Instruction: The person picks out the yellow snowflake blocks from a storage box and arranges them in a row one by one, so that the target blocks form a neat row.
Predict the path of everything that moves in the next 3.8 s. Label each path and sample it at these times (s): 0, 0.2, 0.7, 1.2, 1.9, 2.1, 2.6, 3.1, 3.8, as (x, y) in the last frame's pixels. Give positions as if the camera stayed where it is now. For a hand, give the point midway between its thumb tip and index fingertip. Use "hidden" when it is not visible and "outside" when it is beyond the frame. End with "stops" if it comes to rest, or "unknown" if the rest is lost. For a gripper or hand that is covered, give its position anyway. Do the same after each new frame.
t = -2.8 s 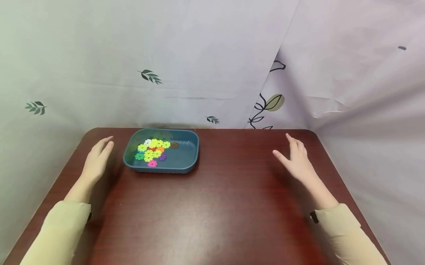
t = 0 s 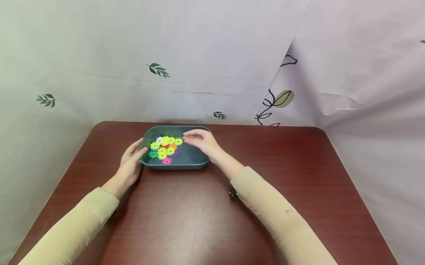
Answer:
yellow snowflake block: (171, 151) (170, 151) (170, 151) (170, 151) (171, 151) (171, 151) (172, 149) (172, 149) (172, 139)
right hand: (180, 138) (174, 138) (165, 143) (165, 148) (164, 151) (165, 151) (165, 151) (166, 150) (167, 139)

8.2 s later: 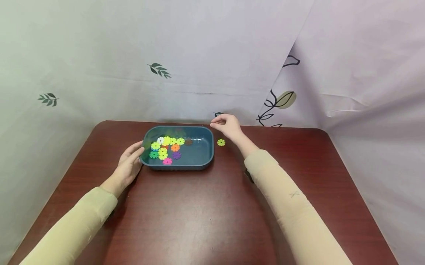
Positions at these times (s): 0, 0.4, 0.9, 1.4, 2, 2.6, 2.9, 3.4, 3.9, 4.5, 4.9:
right hand: (208, 124) (192, 126) (174, 134) (161, 144) (159, 148) (156, 150) (157, 150) (156, 152) (157, 153) (157, 151) (156, 147)

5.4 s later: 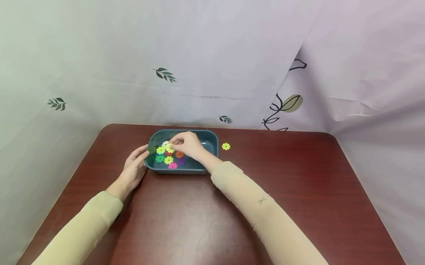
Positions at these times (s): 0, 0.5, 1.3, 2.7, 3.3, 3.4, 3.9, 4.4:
yellow snowflake block: (170, 148) (181, 145) (205, 135) (235, 143) stops
right hand: (164, 146) (175, 142) (201, 132) (231, 141) (232, 144) stops

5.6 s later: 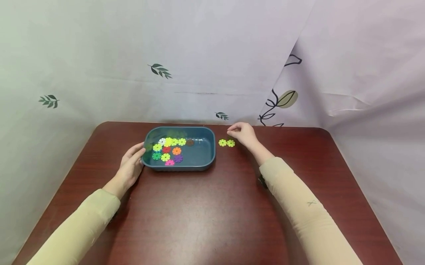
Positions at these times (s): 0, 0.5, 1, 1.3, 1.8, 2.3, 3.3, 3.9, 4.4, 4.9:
right hand: (226, 132) (214, 127) (197, 128) (187, 133) (174, 141) (165, 148) (160, 154) (159, 157) stops

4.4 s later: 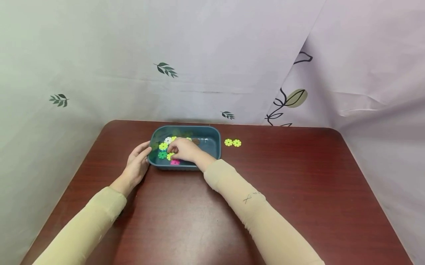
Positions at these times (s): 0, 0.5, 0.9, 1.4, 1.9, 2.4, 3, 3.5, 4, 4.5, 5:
yellow snowflake block: (171, 157) (171, 157) (171, 157) (172, 157) (173, 155) (173, 154) (175, 152) (180, 149) (188, 143) (204, 132) (221, 128)
right hand: (164, 156) (163, 158) (163, 159) (164, 159) (165, 157) (165, 155) (166, 152) (171, 146) (180, 139) (196, 127) (215, 123)

